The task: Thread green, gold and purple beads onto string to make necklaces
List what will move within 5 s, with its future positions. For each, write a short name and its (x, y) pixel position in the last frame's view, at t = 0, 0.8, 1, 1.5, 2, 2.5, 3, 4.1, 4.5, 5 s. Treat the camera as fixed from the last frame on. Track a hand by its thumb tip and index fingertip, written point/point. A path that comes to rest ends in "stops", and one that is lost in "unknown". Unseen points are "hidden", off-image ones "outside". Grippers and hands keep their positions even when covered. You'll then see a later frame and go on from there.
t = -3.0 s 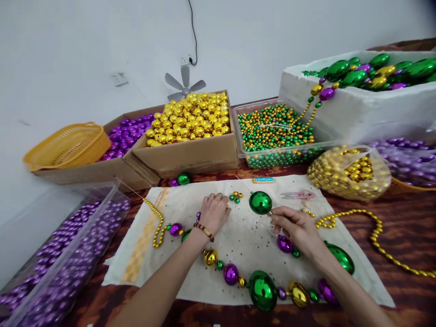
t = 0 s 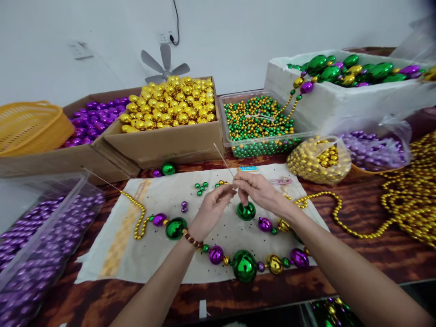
long beading needle: (225, 163) (252, 89) (258, 63) (247, 125) (241, 141) (250, 159) (241, 170) (238, 174) (233, 188) (233, 185)
large green oval bead: (246, 211) (249, 226) stops
medium gold bead: hidden hidden hidden hidden hidden hidden hidden (197, 142) (213, 162) (215, 162)
green, gold and purple bead necklace: (245, 266) (244, 270) (238, 274) (243, 257) stops
left hand: (233, 193)/(238, 186) (243, 211)/(245, 221) (241, 211)/(242, 223) (178, 180)/(181, 177) (159, 176)/(157, 170) (160, 182)/(158, 175) (176, 118)/(174, 116) (201, 142)/(201, 133) (207, 161)/(211, 160) (213, 163)/(212, 156)
right hand: (235, 183)/(239, 194) (250, 127)/(251, 134) (262, 112)/(260, 119) (256, 154)/(250, 153) (252, 165)/(248, 166) (261, 180)/(257, 181) (256, 187)/(250, 189) (255, 193)/(248, 196) (251, 203)/(246, 207) (252, 202)/(245, 204)

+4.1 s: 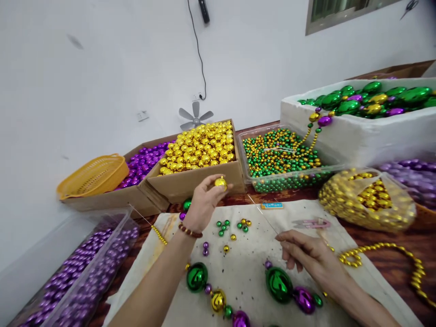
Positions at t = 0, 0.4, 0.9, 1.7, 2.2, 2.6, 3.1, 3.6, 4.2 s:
long beading needle: (263, 215) (259, 232) (258, 228) (263, 209) (261, 223) (256, 236) (256, 236) (255, 235) (257, 233)
medium gold bead: (221, 184) (235, 203) (238, 204) (271, 220) (269, 231) (266, 242) (267, 242) (267, 243) (265, 239)
small green bead: hidden hidden hidden hidden hidden (227, 219) (226, 218) (228, 216) (253, 229)
left hand: (224, 185)/(224, 176) (230, 202)/(233, 201) (236, 205)/(235, 197) (226, 233)/(229, 236) (225, 235)/(225, 231) (225, 219)/(228, 215) (224, 217)/(229, 213) (225, 216)/(228, 215) (229, 219)/(233, 217)
right hand: (284, 242)/(276, 243) (281, 254)/(275, 258) (282, 252)/(274, 253) (281, 237)/(277, 236) (279, 241)/(278, 245) (281, 249)/(276, 256) (282, 251)/(277, 257) (281, 252)/(277, 258) (277, 248)/(276, 255)

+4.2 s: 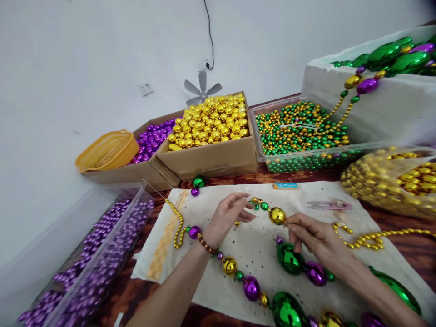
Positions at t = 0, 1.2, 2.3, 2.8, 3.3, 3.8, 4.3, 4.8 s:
long beading needle: (268, 210) (269, 213) (271, 213) (269, 210) (265, 201) (281, 194) (276, 203) (270, 213)
medium gold bead: (277, 216) (278, 220) (280, 221) (278, 217) (277, 215) (294, 210) (292, 215) (287, 223)
small green bead: (264, 206) (265, 209) (267, 209) (266, 207) (267, 203) (285, 199) (279, 205) (273, 215)
medium purple bead: (195, 192) (231, 184) (239, 183) (250, 189) (259, 193) (277, 188) (269, 197) (261, 208)
small gold bead: (237, 223) (237, 223) (237, 223) (237, 223) (237, 223) (237, 223) (237, 209) (237, 192)
left hand: (240, 196)/(243, 194) (224, 182)/(228, 182) (235, 182)/(236, 178) (247, 191)/(247, 183) (257, 195)/(258, 188) (237, 204)/(240, 200) (239, 208)/(241, 206) (234, 191)/(238, 189)
right hand: (290, 225)/(288, 232) (292, 230)/(289, 235) (294, 233)/(290, 238) (290, 227)/(288, 234) (290, 225)/(288, 228) (300, 218)/(301, 225) (301, 222)/(302, 229) (299, 227)/(300, 237)

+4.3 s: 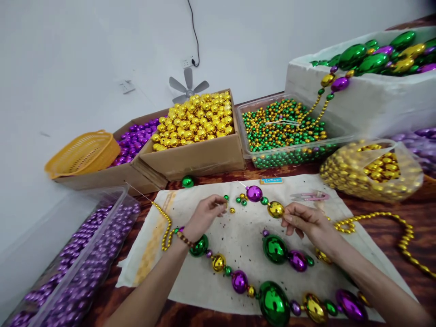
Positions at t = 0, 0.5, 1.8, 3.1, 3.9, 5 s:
long beading needle: (262, 199) (256, 209) (251, 198) hidden (293, 128) (225, 187)
medium gold bead: (276, 209) (272, 217) (263, 209) (263, 213) (258, 235) hidden
small green bead: (264, 201) (259, 211) (252, 199) hidden hidden (234, 241)
medium purple bead: (254, 193) (247, 205) (242, 193) (264, 198) hidden (231, 233)
small gold bead: (224, 206) (222, 190) (234, 185) hidden hidden (225, 226)
green, gold and purple bead necklace: (274, 302) (274, 302) (274, 302) (276, 300) (273, 315) (269, 305)
left hand: (227, 206)/(229, 204) (220, 190)/(224, 187) (232, 184)/(235, 180) (276, 185)/(279, 189) (262, 216)/(267, 215) (195, 199)/(198, 197)
right hand: (284, 215)/(286, 222) (282, 220)/(284, 230) (271, 214)/(274, 220) (285, 166)/(285, 169) (284, 162)/(277, 167) (232, 218)/(229, 218)

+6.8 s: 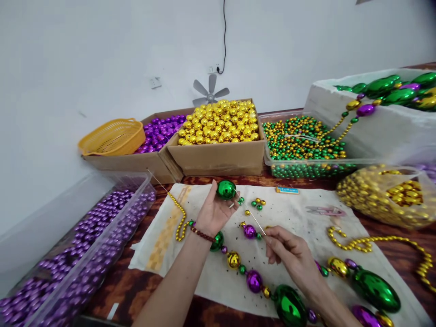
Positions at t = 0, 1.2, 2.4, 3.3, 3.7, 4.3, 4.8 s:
long beading needle: (253, 216) (246, 212) (269, 185) (263, 189) (260, 191) (245, 208) (242, 206)
large green oval bead: (226, 190) (235, 195) (273, 201) (268, 203) (266, 205) (251, 216) (247, 215)
left hand: (216, 182)/(229, 187) (225, 191)/(232, 180) (223, 214)/(225, 213) (231, 201)/(231, 200) (230, 196)/(230, 196) (222, 187)/(226, 181) (223, 186)/(226, 181)
right hand: (268, 238)/(262, 238) (261, 232)/(257, 238) (279, 221)/(275, 222) (275, 222)/(272, 223) (273, 222)/(270, 225) (264, 232)/(260, 235) (260, 229)/(256, 231)

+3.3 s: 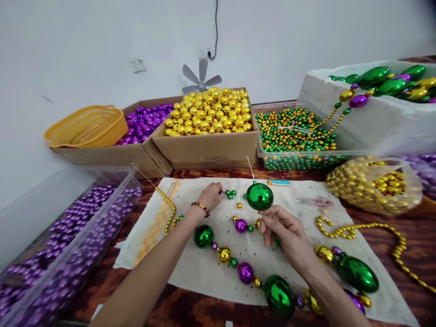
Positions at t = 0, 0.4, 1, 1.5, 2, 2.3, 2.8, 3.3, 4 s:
long beading needle: (255, 182) (252, 184) (236, 202) (233, 200) (221, 172) (240, 167) (264, 156) (260, 162) (262, 140)
large green oval bead: (260, 196) (257, 198) (242, 210) (238, 209) (227, 193) (230, 196) (232, 210) (224, 215) (227, 214)
left hand: (223, 195)/(223, 193) (221, 189)/(221, 190) (212, 180)/(216, 175) (213, 180)/(216, 175) (222, 171)/(228, 172) (238, 174)/(242, 183) (246, 190)/(249, 200) (241, 198)/(241, 210) (236, 197)/(239, 200)
right hand: (267, 216)/(263, 217) (265, 216)/(261, 219) (256, 226)/(252, 229) (252, 223)/(248, 225) (234, 207)/(237, 183) (247, 174)/(245, 173) (257, 162)/(256, 171) (249, 175)/(246, 176) (257, 164)/(256, 167)

